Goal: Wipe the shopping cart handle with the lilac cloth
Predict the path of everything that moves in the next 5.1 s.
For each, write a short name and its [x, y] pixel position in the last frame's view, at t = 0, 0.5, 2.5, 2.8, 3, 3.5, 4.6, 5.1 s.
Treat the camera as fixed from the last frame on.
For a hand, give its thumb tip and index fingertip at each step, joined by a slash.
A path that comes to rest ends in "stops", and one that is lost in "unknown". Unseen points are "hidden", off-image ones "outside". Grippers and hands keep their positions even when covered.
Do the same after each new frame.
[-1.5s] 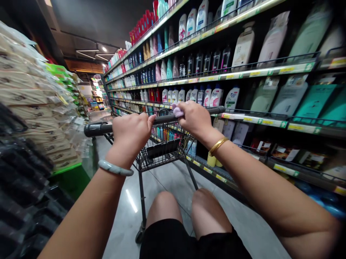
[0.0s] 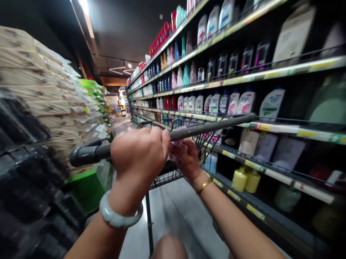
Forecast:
black wire shopping cart: [165, 162] [160, 173] hidden [171, 146] [172, 146] [177, 149] [172, 149] [162, 149]
lilac cloth: [176, 147] hidden [185, 148] [190, 142] [188, 152] [192, 153] [190, 147] [175, 145]
left hand: [167, 131]/[155, 141] [167, 131]/[158, 134] unknown
right hand: [175, 149]/[169, 147] [163, 154]/[158, 150] [191, 153]/[185, 150] [194, 148]/[189, 142] [192, 156]/[185, 151] [196, 156]/[190, 151] [190, 154]/[187, 147] [179, 156]/[172, 147]

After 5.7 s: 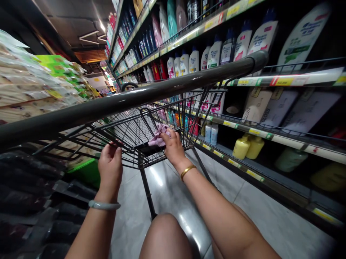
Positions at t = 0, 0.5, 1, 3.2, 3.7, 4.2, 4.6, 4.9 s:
black wire shopping cart: [139, 133] [146, 126] [163, 120] [163, 130] [155, 141] [148, 141] [141, 144] [136, 145]
lilac cloth: [161, 135] [170, 127] [178, 133] hidden hidden hidden [208, 181] [221, 170]
left hand: [120, 146]/[119, 142] [138, 141]/[137, 134] [169, 142]/[163, 130] [182, 159]/[178, 160] [200, 160]/[192, 162] [196, 160]/[189, 164] [196, 163]/[190, 166] [195, 167]/[190, 170]
right hand: [169, 142]/[158, 135] [172, 138]/[168, 127] [177, 144]/[174, 134] unknown

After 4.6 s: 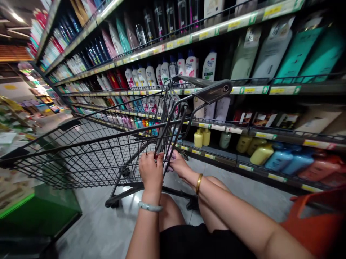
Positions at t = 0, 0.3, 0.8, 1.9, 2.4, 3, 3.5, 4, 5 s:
black wire shopping cart: [111, 147] [106, 149] [106, 150] [96, 162] [93, 168] [76, 169] [78, 165] [89, 158] [115, 146]
lilac cloth: [171, 163] [175, 150] [175, 162] [169, 132] [172, 137] [159, 135] [157, 120] [156, 117] [155, 124]
left hand: [160, 152]/[157, 156] [160, 155]/[157, 159] [159, 156]/[158, 159] [136, 132]/[134, 139] [142, 133]/[138, 140] [134, 133]/[131, 139] [135, 126]/[132, 130] [140, 118]/[136, 123] [115, 127]/[110, 133]
right hand: [165, 158]/[167, 149] [174, 158]/[173, 148] [175, 169]/[175, 154] [174, 144]/[169, 139] [174, 149]/[170, 144] [165, 139]/[157, 134] [164, 131]/[155, 121] [163, 128]/[156, 117] [163, 134]/[156, 124]

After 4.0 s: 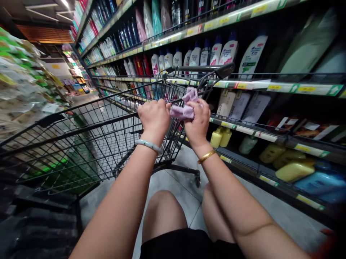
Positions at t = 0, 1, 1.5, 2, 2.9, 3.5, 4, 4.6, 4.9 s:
black wire shopping cart: [116, 137] [139, 130] [140, 128] [143, 128] [146, 129] [148, 131] [147, 132] stops
lilac cloth: [185, 106] [179, 114] [180, 128] [176, 132] [177, 120] [174, 117] [173, 121] [166, 127] [164, 128]
left hand: [169, 105]/[163, 109] [142, 110]/[136, 116] [147, 110]/[139, 116] [157, 109]/[150, 113] [164, 108]/[155, 113] [168, 108]/[159, 113] [172, 106]/[162, 112] [154, 115]/[144, 125] [156, 114]/[145, 124]
right hand: [190, 119]/[185, 106] [186, 126]/[180, 114] [183, 136]/[181, 127] [173, 135]/[175, 128] [171, 129]/[174, 119] [172, 126]/[171, 118] [171, 130]/[172, 121] [166, 135]/[165, 127] [163, 136]/[162, 127]

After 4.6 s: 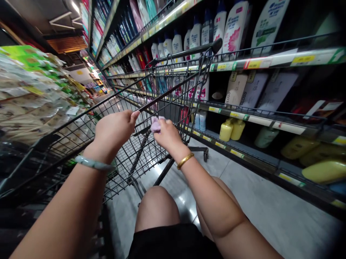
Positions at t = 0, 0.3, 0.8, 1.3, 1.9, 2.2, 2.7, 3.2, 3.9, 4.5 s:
black wire shopping cart: [132, 133] [132, 133] [128, 135] [124, 138] [113, 144] [107, 142] [100, 145] [93, 154] stops
lilac cloth: [157, 124] [156, 125] [151, 131] [153, 136] [155, 152] [146, 160] [132, 154] [115, 155] [106, 136] [78, 157]
left hand: [138, 114]/[132, 125] [139, 112]/[133, 123] [141, 111]/[136, 120] [143, 110]/[139, 117] [106, 136]/[107, 145] [108, 135]/[110, 143] [100, 142]/[104, 146] [72, 159]/[78, 169] [53, 174]/[56, 190] [50, 170]/[59, 179]
right hand: [157, 133]/[156, 124] [154, 134]/[154, 124] [153, 142]/[150, 133] [157, 146]/[152, 139] [155, 160]/[153, 152] [147, 169]/[142, 161] [136, 163]/[127, 157] [123, 164]/[111, 158] [117, 145]/[103, 136] [89, 161]/[69, 154]

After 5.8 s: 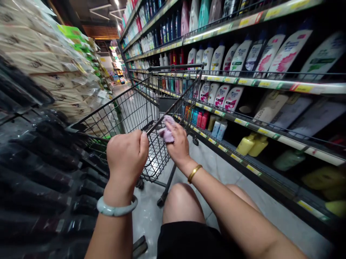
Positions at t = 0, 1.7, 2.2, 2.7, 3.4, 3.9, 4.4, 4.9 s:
black wire shopping cart: [143, 129] [174, 123] [168, 128] [161, 130] [153, 128] [150, 129] [148, 129] [152, 126]
lilac cloth: [168, 129] [200, 147] [214, 148] [221, 100] hidden hidden hidden hidden
left hand: [144, 134]/[141, 146] [214, 132]/[198, 133] [227, 135]/[210, 135] [199, 140]/[181, 152] [200, 141]/[187, 152] [198, 141]/[186, 151] [195, 140]/[184, 151] [180, 136]/[174, 150]
right hand: [168, 140]/[163, 127] [203, 151]/[201, 145] [209, 143]/[207, 137] [213, 128]/[207, 126] [199, 144]/[197, 141] [197, 140]/[195, 137] [186, 140]/[189, 135] [188, 141]/[193, 140]

